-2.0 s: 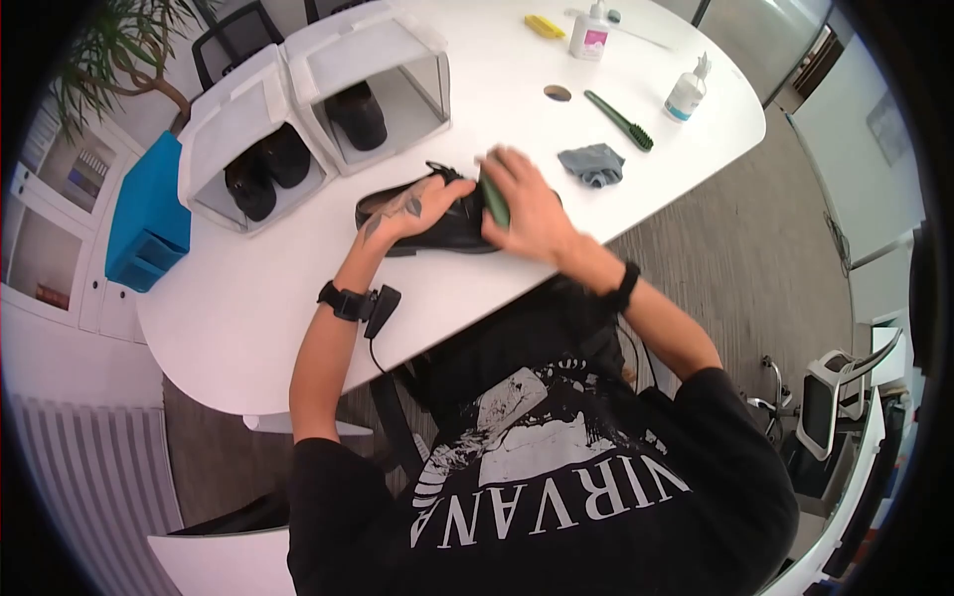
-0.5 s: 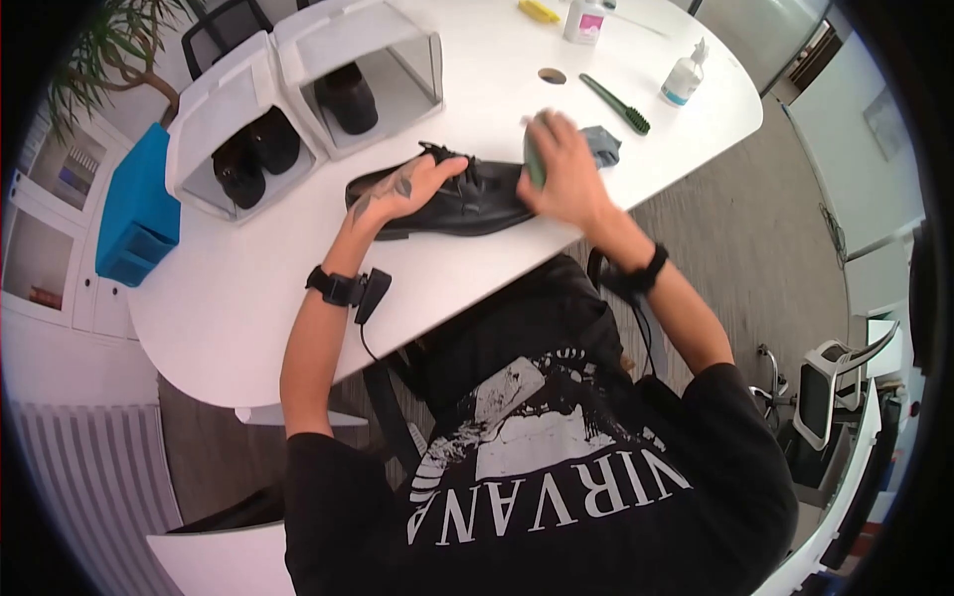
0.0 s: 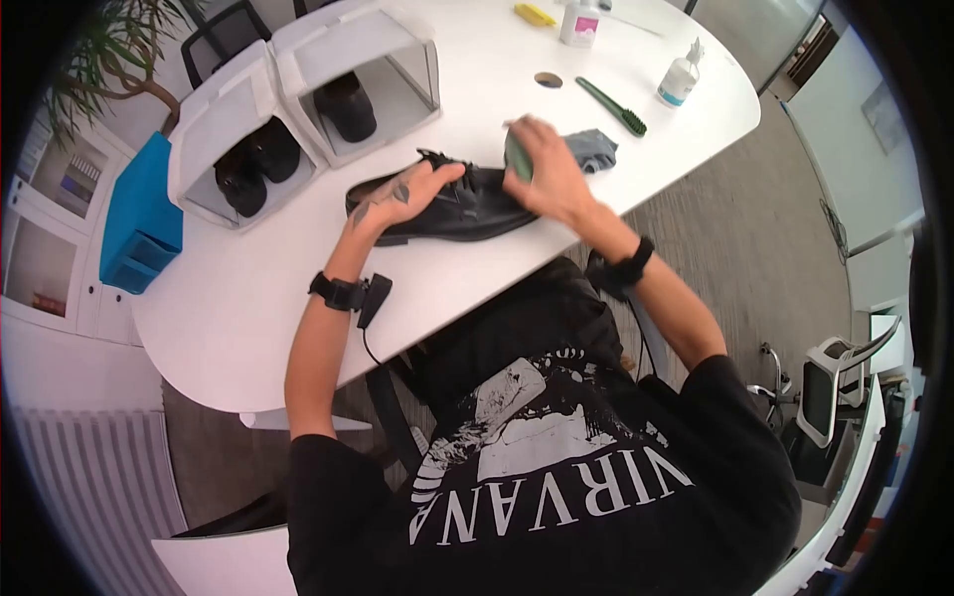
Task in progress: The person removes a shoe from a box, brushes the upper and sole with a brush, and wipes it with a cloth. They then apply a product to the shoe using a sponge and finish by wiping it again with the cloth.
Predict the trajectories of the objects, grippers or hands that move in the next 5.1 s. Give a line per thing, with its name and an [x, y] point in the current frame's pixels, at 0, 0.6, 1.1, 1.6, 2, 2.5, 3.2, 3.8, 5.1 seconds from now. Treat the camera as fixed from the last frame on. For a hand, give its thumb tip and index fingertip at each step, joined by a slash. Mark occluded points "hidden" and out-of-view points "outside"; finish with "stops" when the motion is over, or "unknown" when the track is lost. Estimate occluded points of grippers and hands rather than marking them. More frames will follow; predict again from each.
green oval shoe brush: [519, 158] [494, 194] [501, 164] [509, 156] [523, 156] [523, 187] [484, 172] [502, 237] [494, 151]
left hand: [463, 173]/[427, 192] [460, 181]/[448, 187] [459, 167]/[424, 195] [462, 168]/[420, 191] [461, 172]/[424, 193] [460, 167]/[426, 187] [457, 180]/[452, 181] [464, 173]/[433, 193] [461, 172]/[433, 191]
right hand: [509, 173]/[515, 125] [487, 210]/[482, 154] [494, 179]/[494, 127] [503, 177]/[504, 126] [514, 173]/[517, 121] [514, 206]/[511, 149] [474, 185]/[476, 133] [500, 239]/[488, 178] [485, 169]/[490, 123]

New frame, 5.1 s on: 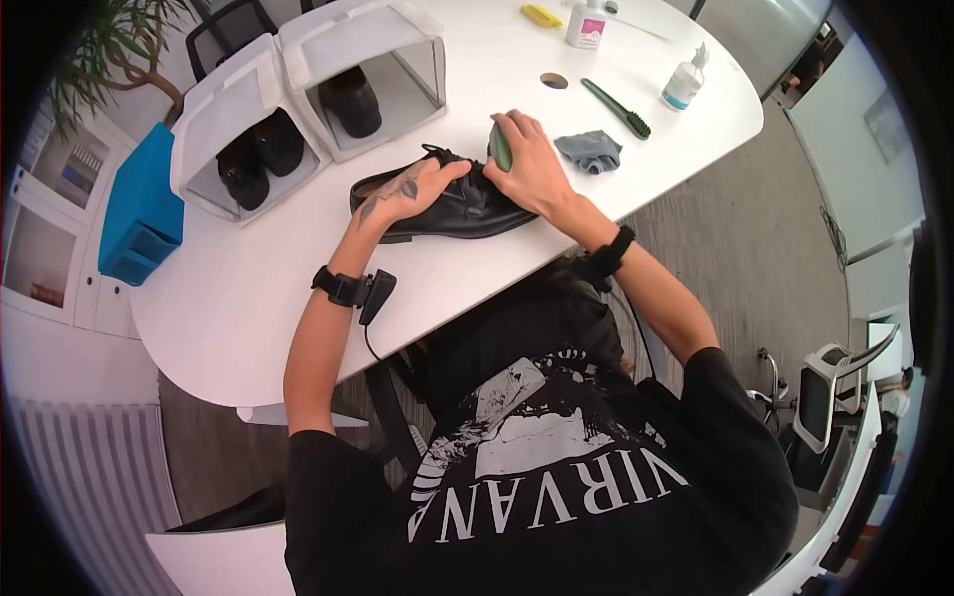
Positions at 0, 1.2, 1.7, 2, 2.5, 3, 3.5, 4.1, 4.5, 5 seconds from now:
black leather lace-up shoe: [455, 203] [457, 201] [458, 202] [459, 202] [453, 208] [455, 205] [464, 180] [458, 183] [423, 170] [422, 181]
green oval shoe brush: [501, 149] [518, 150] [534, 174] [516, 150] [509, 204] [505, 165] [518, 147] [494, 170] [452, 156] [431, 132]
left hand: [467, 170]/[437, 188] [468, 167]/[424, 190] [470, 167]/[430, 187] [469, 170]/[430, 193] [466, 166]/[472, 170] [461, 168]/[470, 172] [444, 129]/[473, 133] [427, 128]/[463, 129] [386, 126]/[418, 123] [390, 124]/[418, 120]
right hand: [491, 168]/[497, 122] [511, 174]/[515, 122] [526, 192]/[529, 140] [507, 171]/[510, 122] [502, 227]/[493, 165] [497, 179]/[497, 126] [506, 168]/[509, 104] [481, 190]/[497, 127] [443, 173]/[455, 114] [416, 157]/[432, 103]

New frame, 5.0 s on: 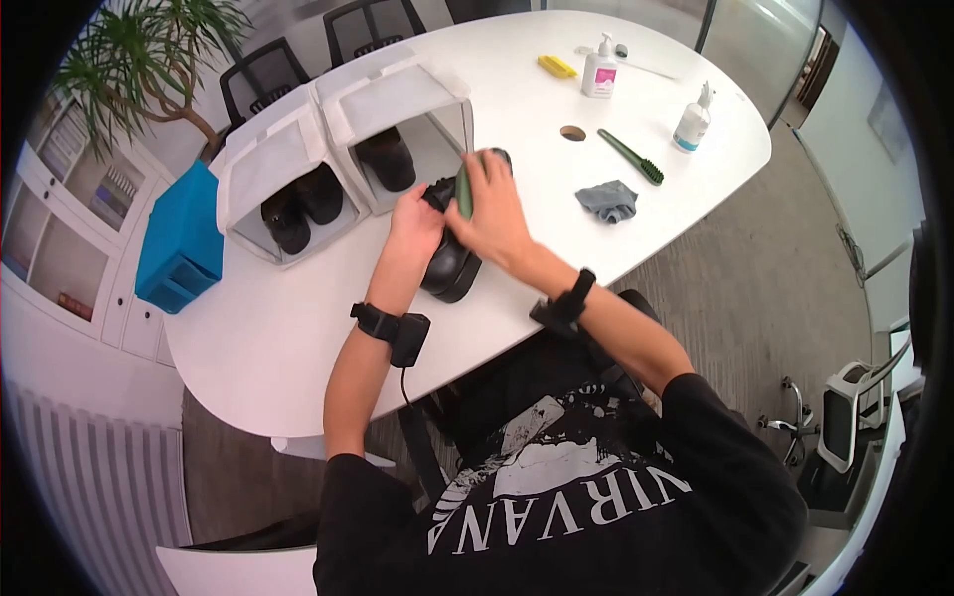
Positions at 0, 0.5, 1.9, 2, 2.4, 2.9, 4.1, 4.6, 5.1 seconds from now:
black leather lace-up shoe: [455, 234] [479, 210] [482, 216] [485, 215] [494, 237] [519, 280] stops
green oval shoe brush: [464, 191] [474, 256] [467, 268] [471, 281] [526, 233] [565, 221] [583, 238] [583, 289] [575, 300]
left hand: [425, 181]/[450, 177] [434, 181]/[461, 179] [440, 182]/[471, 184] [444, 181]/[473, 183] [467, 184]/[497, 188] [527, 233]/[530, 262] [526, 235]/[530, 258] [520, 239]/[528, 243] [533, 228]/[536, 257]
right hand: [451, 213]/[464, 163] [467, 261]/[471, 204] [455, 286]/[465, 221] [464, 291]/[466, 228] [514, 248]/[525, 190] [561, 231]/[562, 192] [580, 255]/[577, 204] [580, 304]/[572, 247] [576, 321]/[557, 262]

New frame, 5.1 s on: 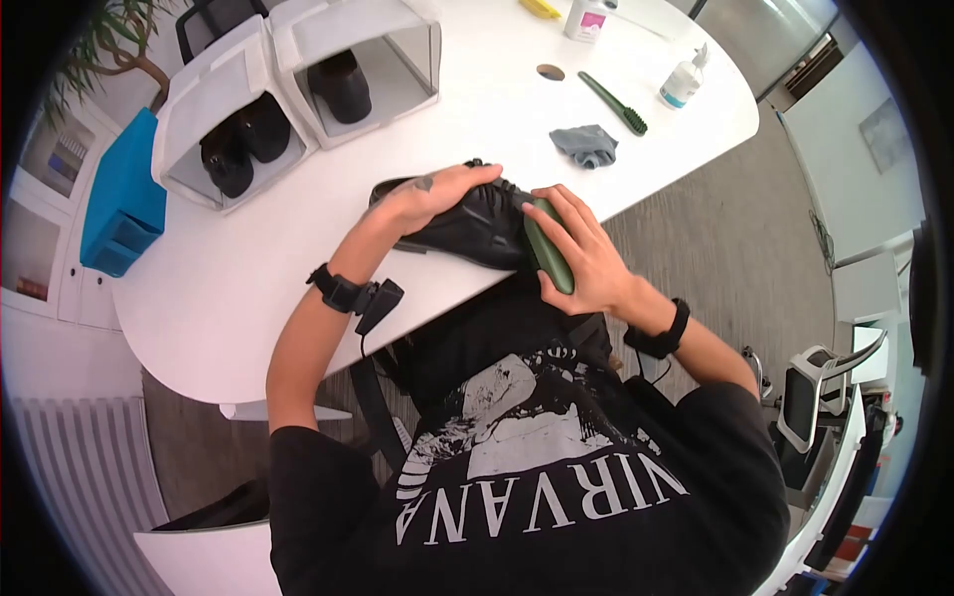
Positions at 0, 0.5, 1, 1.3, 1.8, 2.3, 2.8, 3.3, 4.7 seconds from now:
green oval shoe brush: [549, 250] [448, 266] [469, 273] [468, 267] [546, 196] [534, 227] [562, 180] [536, 243] [545, 210]
left hand: [504, 165]/[505, 198] [496, 162]/[491, 200] [497, 163]/[498, 199] [492, 159]/[503, 193] [490, 156]/[499, 184] [487, 154]/[493, 178] [489, 152]/[495, 179] stops
right hand: [548, 274]/[531, 205] [499, 294]/[437, 276] [513, 303]/[458, 281] [506, 305]/[449, 270] [543, 213]/[531, 150] [529, 248]/[521, 188] [553, 197]/[563, 140] [533, 266]/[523, 199] [541, 229]/[529, 169]

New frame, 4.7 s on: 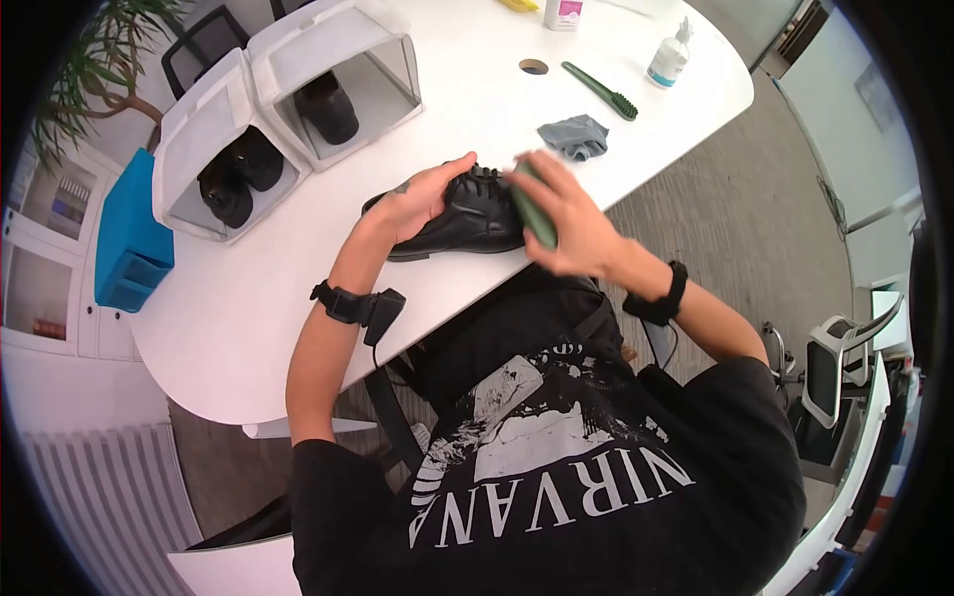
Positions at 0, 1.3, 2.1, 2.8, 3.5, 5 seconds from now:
green oval shoe brush: [534, 210] [574, 222] [460, 142] stops
gray cloth: [574, 137] [574, 137] [561, 137] [523, 189] [528, 189] [525, 215]
right hand: [532, 229]/[512, 172] [571, 230]/[564, 174] [555, 102]/[561, 100] [533, 202]/[517, 185] [527, 201]/[520, 179] [542, 237]/[523, 215]

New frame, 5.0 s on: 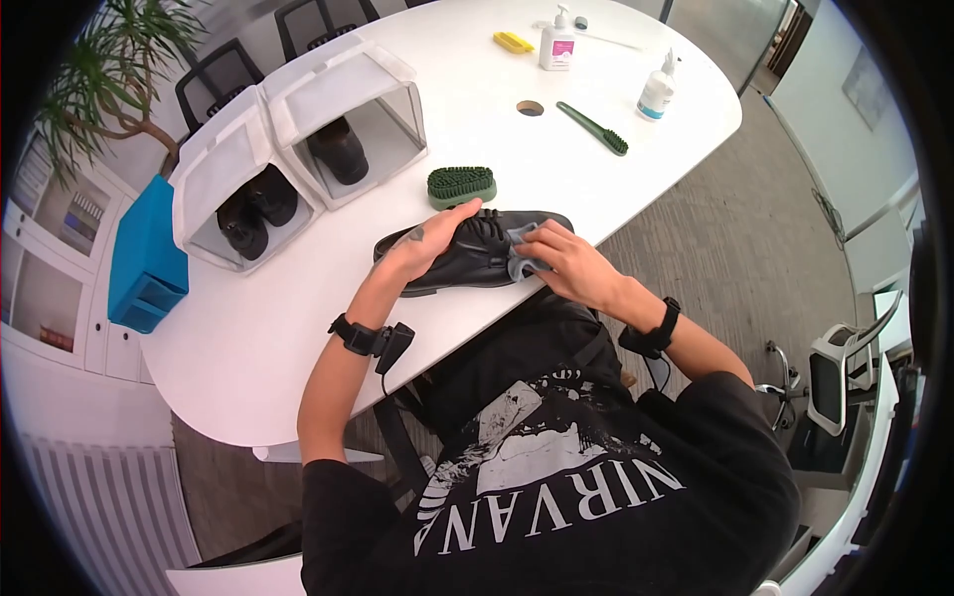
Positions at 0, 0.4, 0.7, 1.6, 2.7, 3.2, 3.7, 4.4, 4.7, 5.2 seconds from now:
black leather lace-up shoe: [474, 252] [476, 250] [464, 214] [456, 214] [470, 205] [470, 211] [467, 209] [480, 203] [437, 254] [430, 253]
gray cloth: [523, 252] [526, 245] [541, 186] [453, 199] [455, 253] [451, 278] [440, 308] [499, 232] [507, 227] [476, 264]
left hand: [469, 201]/[475, 215] [467, 193]/[485, 208] [415, 171]/[452, 176] [406, 176]/[448, 175] [418, 178]/[459, 179] [418, 177]/[460, 178] [416, 177]/[459, 179] [426, 177]/[460, 189] [421, 205]/[426, 218] [427, 206]/[431, 218]
right hand: [539, 272]/[522, 251] [544, 261]/[528, 237] [547, 211]/[538, 182] [481, 230]/[454, 210] [487, 263]/[463, 248] [475, 305]/[454, 291] [468, 334]/[439, 324] [529, 253]/[499, 232] [523, 241]/[505, 224] [497, 276]/[474, 268]

